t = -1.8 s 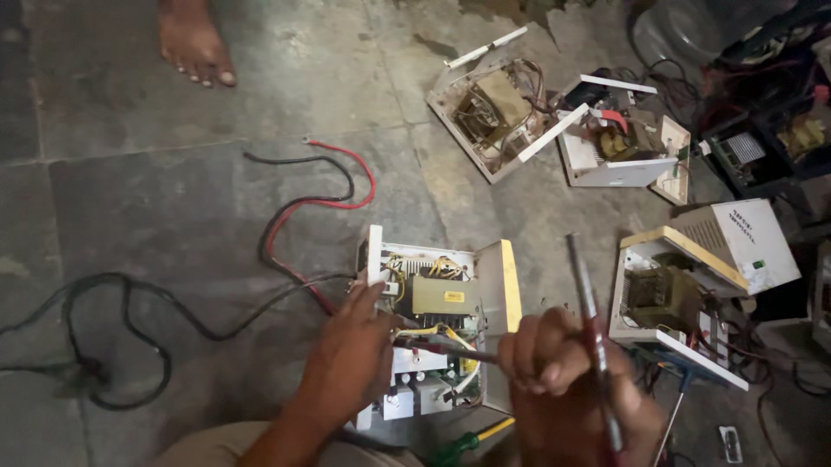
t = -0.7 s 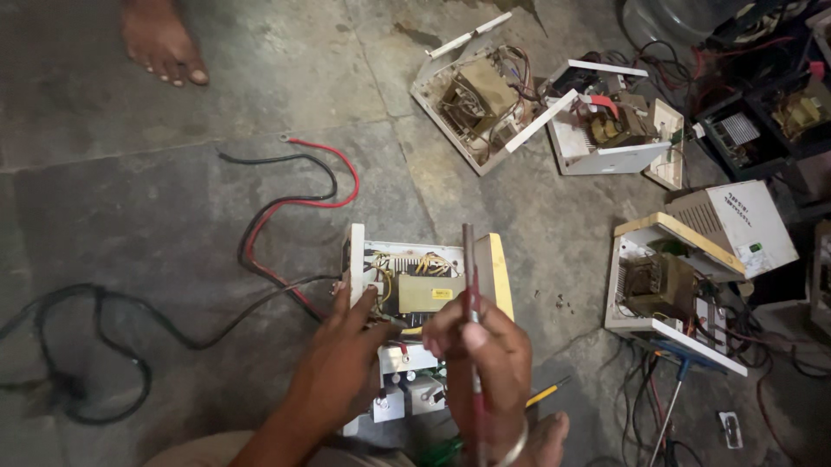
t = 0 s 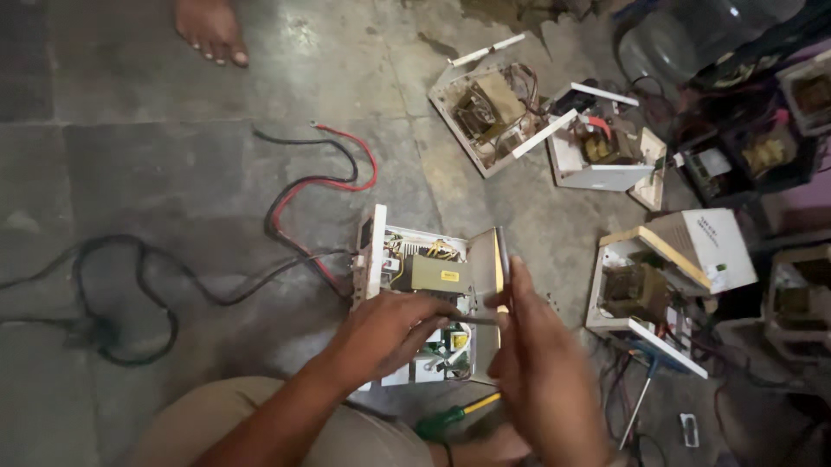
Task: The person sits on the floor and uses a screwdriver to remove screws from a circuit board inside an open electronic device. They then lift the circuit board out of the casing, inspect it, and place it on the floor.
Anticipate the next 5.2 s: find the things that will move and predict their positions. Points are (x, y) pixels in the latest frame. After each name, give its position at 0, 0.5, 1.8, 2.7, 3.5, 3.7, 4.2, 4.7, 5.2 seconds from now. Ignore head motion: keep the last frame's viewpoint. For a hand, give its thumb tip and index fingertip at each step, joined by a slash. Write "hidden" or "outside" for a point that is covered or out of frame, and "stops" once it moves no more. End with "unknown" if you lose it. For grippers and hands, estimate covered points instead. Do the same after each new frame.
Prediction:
T-handle socket wrench with red grip: (491, 320) (482, 324) (466, 322) (471, 319) (466, 334) (474, 326) (459, 312) (466, 316) (577, 374)
left hand: (442, 326)/(451, 313) (441, 336)/(451, 314) (430, 329)/(430, 319) (421, 332)/(423, 329) (411, 336)/(418, 325) (416, 328)/(415, 320) (422, 334)/(414, 320) (428, 328)/(421, 294) (394, 298)/(406, 278)
right hand: (501, 319)/(515, 255) (488, 320)/(514, 261) (490, 284)/(460, 278) (494, 293)/(455, 287) (479, 332)/(449, 333) (478, 344)/(460, 316) (478, 323)/(449, 325) (475, 319)/(449, 315) (595, 359)/(542, 377)

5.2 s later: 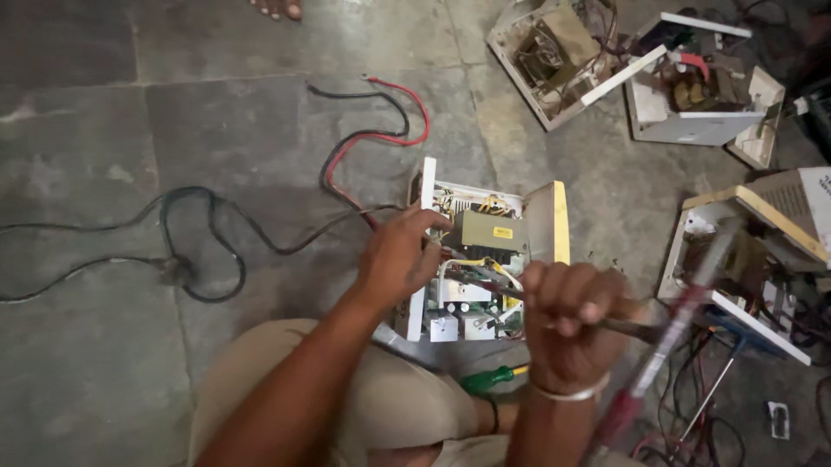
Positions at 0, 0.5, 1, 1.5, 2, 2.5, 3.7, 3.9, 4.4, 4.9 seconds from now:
T-handle socket wrench with red grip: (623, 324) (743, 316) (617, 369) (590, 359) stops
left hand: (433, 245)/(446, 225) (443, 274)/(444, 262) (449, 272)/(455, 248) (441, 245)/(457, 225) (422, 249)/(433, 235) (440, 292)/(447, 245) (445, 272)/(438, 248) (429, 287)/(430, 265) (429, 308)/(444, 283) (444, 319)/(445, 283)
right hand: (648, 310)/(583, 327) (757, 321)/(715, 322) (612, 384)/(610, 373) (528, 333)/(529, 323) (484, 351)/(484, 316) (490, 359)/(483, 328) (484, 374)/(478, 338) (484, 372)/(477, 337) (486, 364)/(483, 344) (447, 390)/(460, 367)

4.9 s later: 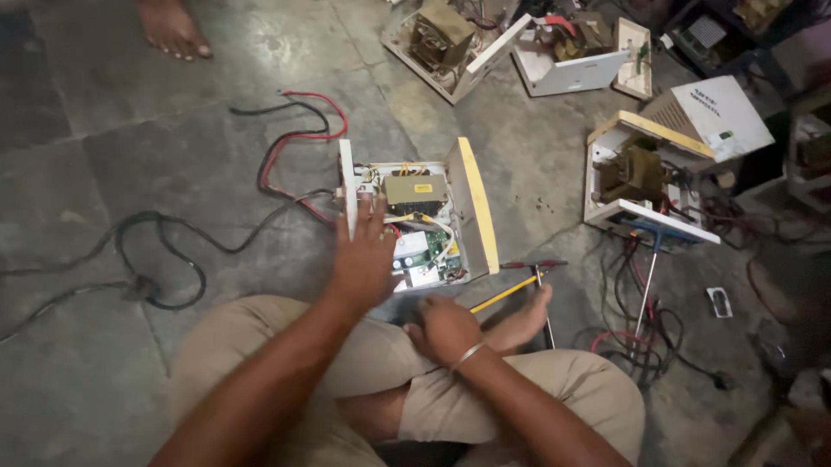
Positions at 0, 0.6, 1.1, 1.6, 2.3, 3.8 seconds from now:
left hand: (394, 268)/(386, 235) (390, 271)/(389, 230) (414, 279)/(423, 264) (435, 319)/(424, 309) (418, 344)/(407, 329) (441, 267)/(439, 260)
right hand: (409, 327)/(418, 308) (480, 282)/(478, 276) (440, 297)/(444, 285) (455, 312)/(458, 301) (444, 374)/(446, 363) (463, 297)/(465, 293)

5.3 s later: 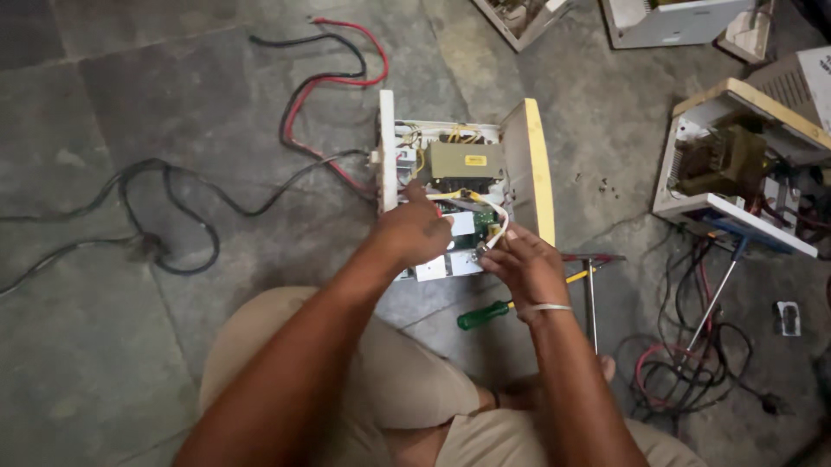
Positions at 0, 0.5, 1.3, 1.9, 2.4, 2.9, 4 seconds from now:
green circuit board with silver heat sinks: (449, 244) (449, 244) (448, 247) (450, 242) (446, 250) (445, 254) (471, 261)
left hand: (451, 217)/(407, 180) (455, 198)/(441, 163) (407, 188)/(404, 175) (400, 184)/(404, 157) (408, 187)/(404, 153) (425, 172)/(421, 151) (476, 297)/(504, 274)
right hand: (513, 235)/(500, 226) (513, 229)/(506, 218) (445, 276)/(435, 251) (460, 267)/(450, 253) (451, 281)/(435, 259) (462, 323)/(469, 291) (471, 321)/(473, 297)

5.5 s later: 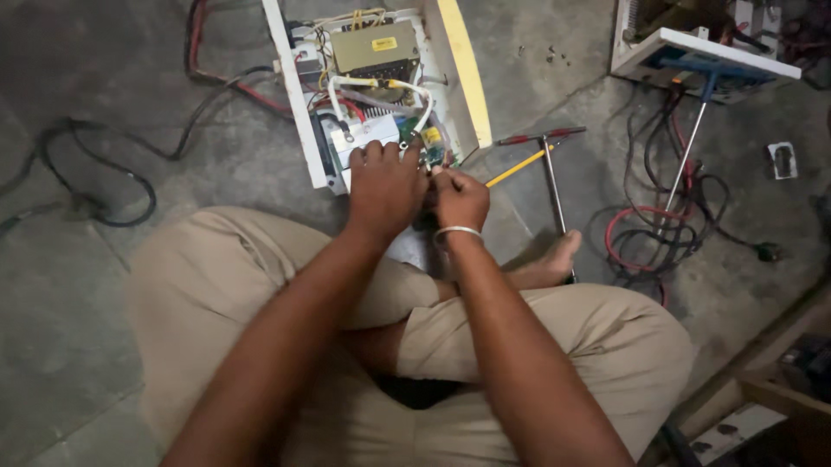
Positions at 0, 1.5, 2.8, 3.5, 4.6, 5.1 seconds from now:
left hand: (421, 172)/(412, 147) (423, 168)/(411, 155) (419, 175)/(414, 144) (411, 194)/(410, 181) (422, 176)/(433, 147) (419, 171)/(433, 160)
right hand: (435, 169)/(434, 173) (436, 168)/(441, 171) (467, 163)/(459, 170) (478, 163)/(468, 164) (442, 172)/(449, 168) (447, 165)/(447, 168)

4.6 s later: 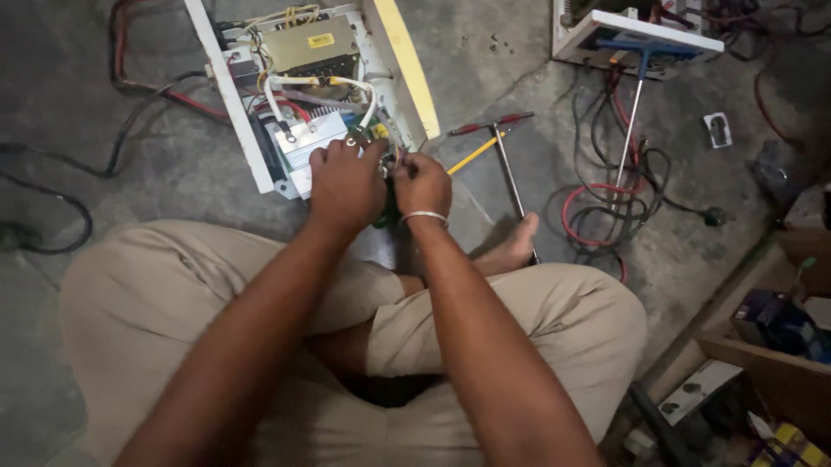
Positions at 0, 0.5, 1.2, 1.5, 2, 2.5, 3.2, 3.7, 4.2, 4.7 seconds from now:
right hand: (398, 167)/(405, 162) (402, 159)/(403, 162) (400, 161)/(402, 162) (403, 158)/(405, 157) (400, 164)/(402, 157) (396, 163)/(405, 164) (398, 175)/(397, 171) (410, 157)/(416, 150) stops

